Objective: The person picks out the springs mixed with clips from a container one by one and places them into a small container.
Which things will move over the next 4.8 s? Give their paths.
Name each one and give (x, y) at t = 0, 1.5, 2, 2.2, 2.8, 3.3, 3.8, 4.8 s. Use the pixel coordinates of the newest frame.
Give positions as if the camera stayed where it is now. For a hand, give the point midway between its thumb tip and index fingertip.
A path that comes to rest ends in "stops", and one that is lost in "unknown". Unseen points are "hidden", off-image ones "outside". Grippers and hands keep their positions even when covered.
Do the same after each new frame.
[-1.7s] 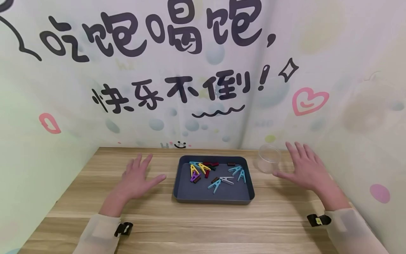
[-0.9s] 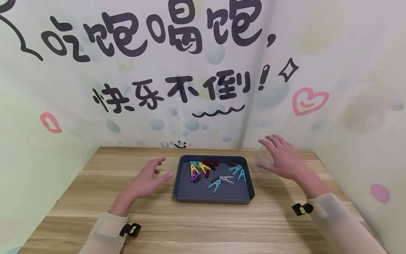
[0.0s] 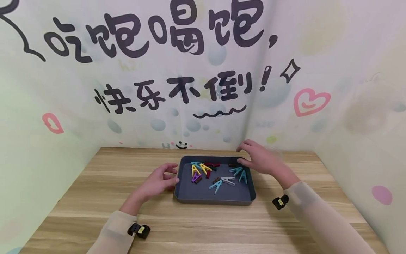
brown coil spring: (233, 166) (233, 166) (232, 166) (232, 165) (233, 158) (237, 151) (246, 146) (271, 146)
right hand: (237, 157) (232, 167) (231, 167) (230, 166) (231, 159) (236, 153) (246, 149) (268, 148)

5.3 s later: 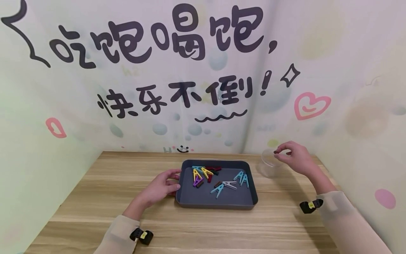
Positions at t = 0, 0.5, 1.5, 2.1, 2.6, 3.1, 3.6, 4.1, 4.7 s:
brown coil spring: (276, 152) (271, 161) hidden hidden hidden hidden hidden hidden hidden
right hand: (274, 154) (271, 154) (257, 149) (240, 152) (230, 158) (225, 160) (219, 165) (216, 170) (218, 170)

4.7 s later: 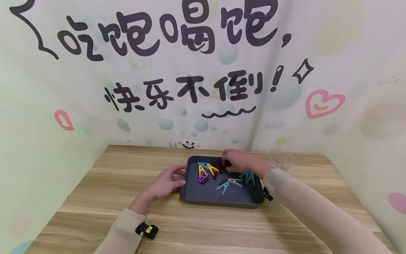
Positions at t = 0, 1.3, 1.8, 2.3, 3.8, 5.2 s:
red coil spring: (224, 164) (239, 151) (253, 147) (266, 146) hidden hidden
right hand: (224, 168) (238, 153) (252, 149) (266, 148) (279, 149) (244, 153)

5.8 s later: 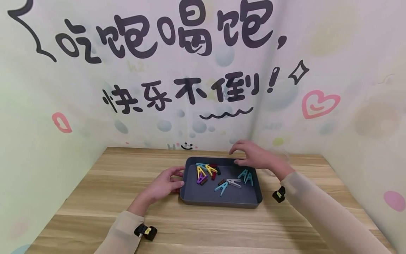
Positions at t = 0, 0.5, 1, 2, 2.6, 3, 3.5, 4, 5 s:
dark green coil spring: (219, 171) (219, 171) (220, 170) (223, 169) (227, 165) (231, 161) (238, 157) (251, 154) (276, 150)
right hand: (231, 158) (224, 164) (220, 170) (223, 169) (226, 164) (230, 162) (238, 159) (250, 157) (275, 153)

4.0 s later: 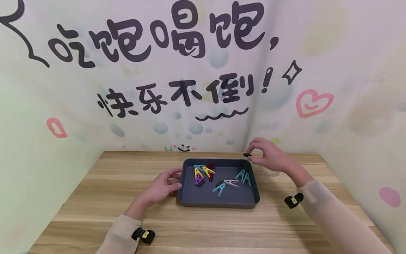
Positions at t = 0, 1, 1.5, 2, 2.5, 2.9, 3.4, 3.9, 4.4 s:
dark green coil spring: (247, 155) (272, 150) hidden hidden hidden hidden hidden hidden hidden
right hand: (247, 157) (271, 152) (273, 152) (266, 150) (253, 152) (244, 156) (231, 164) (222, 174) (218, 179)

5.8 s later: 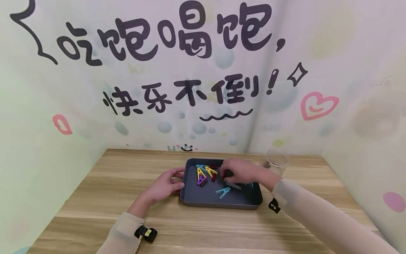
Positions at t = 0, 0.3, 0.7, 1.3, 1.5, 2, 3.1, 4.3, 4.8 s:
brown coil spring: (223, 178) (226, 173) (231, 167) (239, 162) (243, 159) (259, 153) hidden hidden hidden
right hand: (223, 179) (225, 174) (230, 169) (238, 164) (242, 162) (258, 156) (279, 155) (257, 149) (240, 152)

